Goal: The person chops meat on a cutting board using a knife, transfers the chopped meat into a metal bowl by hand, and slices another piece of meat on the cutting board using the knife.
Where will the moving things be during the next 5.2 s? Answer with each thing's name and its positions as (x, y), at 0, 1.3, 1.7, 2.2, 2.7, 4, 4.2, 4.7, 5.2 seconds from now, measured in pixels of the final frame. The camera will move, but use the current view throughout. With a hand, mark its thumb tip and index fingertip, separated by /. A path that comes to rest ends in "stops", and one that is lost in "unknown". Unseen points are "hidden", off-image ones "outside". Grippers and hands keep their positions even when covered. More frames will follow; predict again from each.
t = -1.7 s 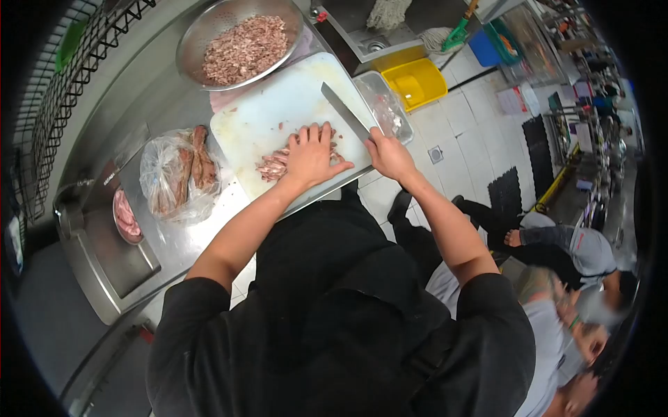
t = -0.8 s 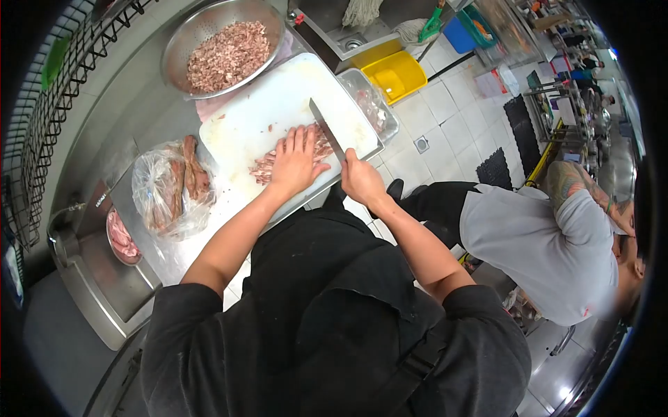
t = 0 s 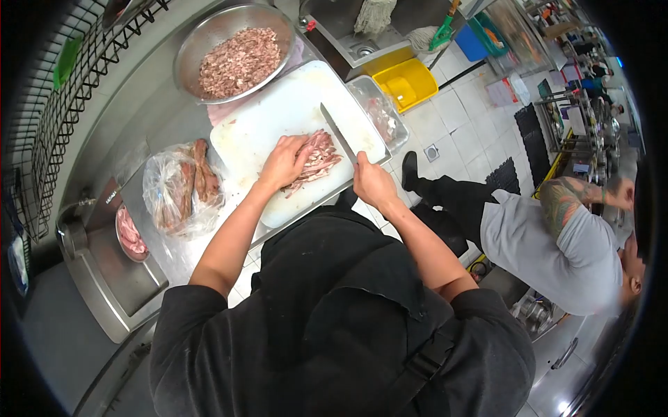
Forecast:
large kitchen knife: (342, 142) (319, 140) (337, 126) (337, 112) (331, 113) (320, 149) (309, 139) (319, 155) (317, 155)
left hand: (309, 148)/(305, 137) (312, 146)/(313, 144) (330, 153)/(320, 142) (318, 153)/(316, 147) (326, 171)/(313, 138) (310, 152)/(310, 146) (309, 152)/(309, 145) (304, 149)/(304, 145) (303, 151)/(303, 145)
right hand: (356, 164)/(361, 163) (343, 167)/(344, 161) (351, 147)/(356, 140) (350, 138)/(357, 133) (350, 138)/(352, 132) (343, 172)/(342, 164) (333, 165)/(332, 157) (343, 178)/(342, 169) (342, 180)/(340, 170)

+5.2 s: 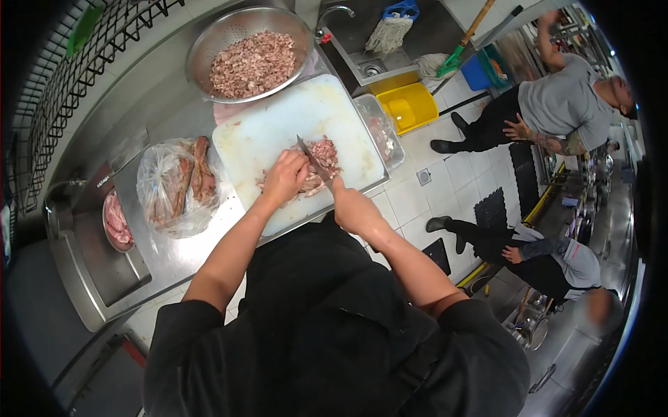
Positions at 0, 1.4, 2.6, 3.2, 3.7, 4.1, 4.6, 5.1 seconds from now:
large kitchen knife: (319, 169) (318, 157) (301, 168) (296, 164) (296, 172) (290, 166) (301, 167) (295, 171)
left hand: (305, 163)/(306, 158) (306, 183)/(305, 163) (296, 177)/(296, 168) (290, 177)/(290, 170) (289, 178)/(290, 172) (288, 180)/(288, 174) (275, 147)/(274, 145) (275, 172)/(277, 167)
right hand: (341, 196)/(340, 186) (336, 187)/(338, 173) (319, 201)/(322, 192) (313, 203)/(317, 190) (308, 196)/(312, 185) (299, 198)/(305, 191) (310, 190)/(317, 180) (311, 200)/(314, 190)

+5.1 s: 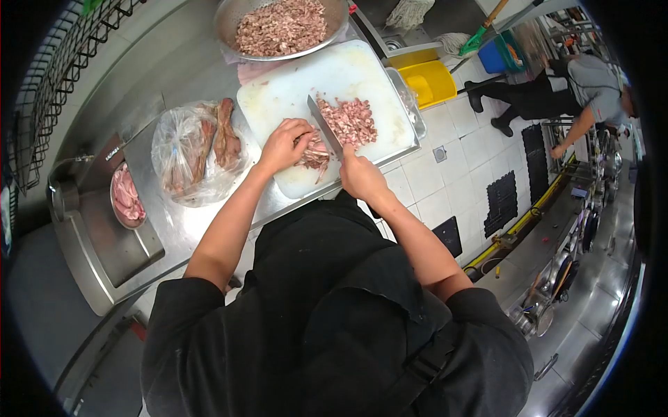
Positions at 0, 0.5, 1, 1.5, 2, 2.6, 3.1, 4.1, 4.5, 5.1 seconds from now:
large kitchen knife: (329, 133) (314, 124) (320, 129) (317, 141) (319, 123) (314, 126) (333, 133) (341, 140) (324, 145) (312, 141)
left hand: (308, 134)/(309, 129) (307, 138)/(309, 132) (305, 142)/(306, 137) (305, 145)/(305, 140) (315, 161)/(303, 135) (319, 168)/(297, 137) (319, 150)/(301, 128) (322, 159)/(307, 140) (317, 159)/(310, 142) (313, 154)/(312, 146)
right hand: (346, 164)/(349, 154) (335, 149)/(335, 140) (341, 153)/(343, 143) (341, 170)/(341, 154) (337, 147)/(341, 139) (334, 150)/(335, 139) (346, 148)/(338, 130) (360, 153)/(347, 138) (349, 172)/(350, 159) (338, 174)/(337, 165)

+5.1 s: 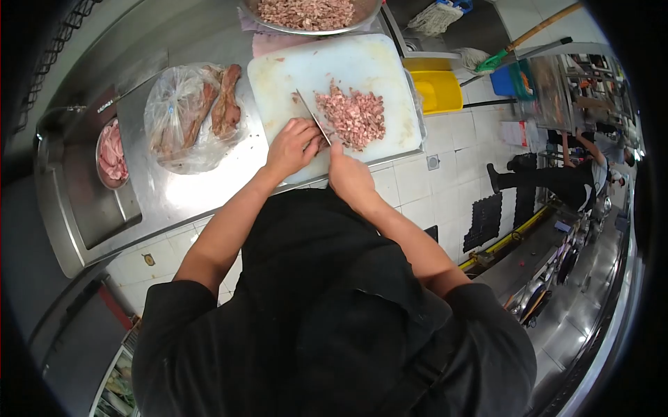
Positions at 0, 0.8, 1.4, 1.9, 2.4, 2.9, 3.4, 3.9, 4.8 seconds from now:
large kitchen knife: (318, 125) (324, 139) (303, 121) (306, 125) (302, 129) (291, 123) (316, 121) (316, 132) (306, 119)
left hand: (317, 138)/(318, 131) (310, 136)/(310, 130) (304, 139)/(305, 134) (299, 139)/(301, 133) (291, 140)/(293, 134) (289, 142)/(293, 136) (306, 151)/(307, 135) (309, 153)/(310, 140) (301, 148)/(307, 141)
right hand: (339, 164)/(339, 155) (342, 167)/(342, 154) (327, 157)/(327, 148) (324, 152)/(325, 138) (322, 153)/(322, 141) (306, 154)/(311, 147) (334, 145)/(338, 137) (340, 160)/(340, 149) (325, 149)/(327, 137)

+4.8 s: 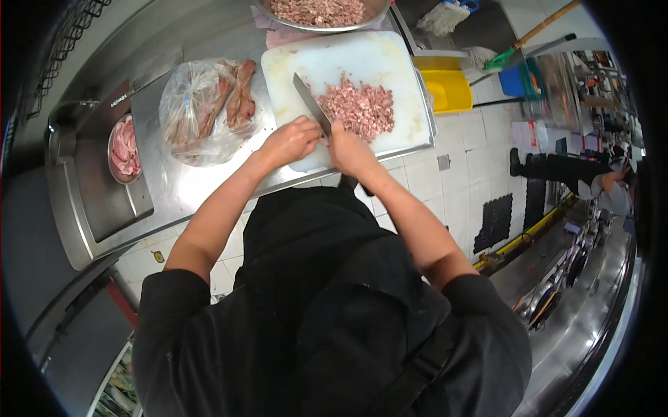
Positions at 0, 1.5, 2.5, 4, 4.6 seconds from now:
large kitchen knife: (317, 112) (299, 127) (383, 102) (398, 73) (377, 69)
pile of cut meat strips and diced bits: (355, 111) (351, 112) (360, 119) (341, 108) (341, 108)
left hand: (313, 140)/(319, 133) (298, 144)/(300, 140) (359, 84)/(349, 62) outside outside
right hand: (337, 141)/(338, 129) (321, 159)/(321, 146) (398, 129)/(397, 121) (410, 93)/(410, 95) (405, 94)/(396, 76)

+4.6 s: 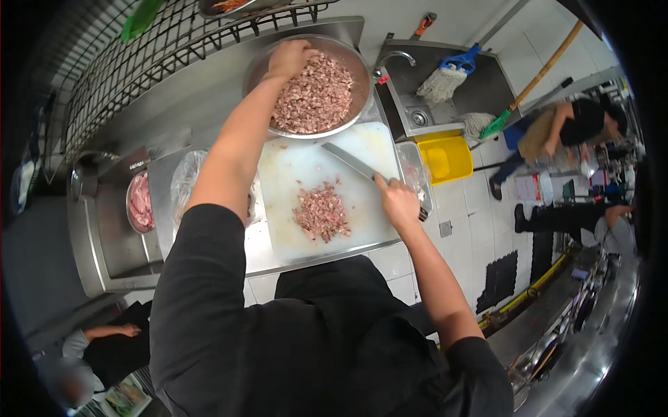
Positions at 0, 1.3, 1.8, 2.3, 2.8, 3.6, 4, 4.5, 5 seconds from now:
large kitchen knife: (360, 167) (359, 220) (370, 187) (321, 150) (360, 201) (350, 229) (351, 189) (339, 200) (363, 191)
pile of cut meat strips and diced bits: (322, 212) (334, 205) (326, 209) (326, 209) (337, 221) (328, 211) (297, 84) hidden hidden
left hand: (317, 52)/(310, 49) (348, 189)/(338, 181) (318, 61)/(307, 54) (330, 79)/(317, 60) (318, 243)/(283, 211) (315, 182)/(305, 171) (311, 62)/(298, 60) (246, 140)/(237, 143) (246, 189)/(234, 184)
right hand: (386, 190)/(378, 173) (361, 232)/(365, 235) (391, 206)/(392, 207) (351, 162)/(334, 150) (390, 214)/(381, 206) (355, 230)/(357, 228) (368, 211)/(377, 208) (353, 222)/(362, 222) (377, 209)/(382, 206)

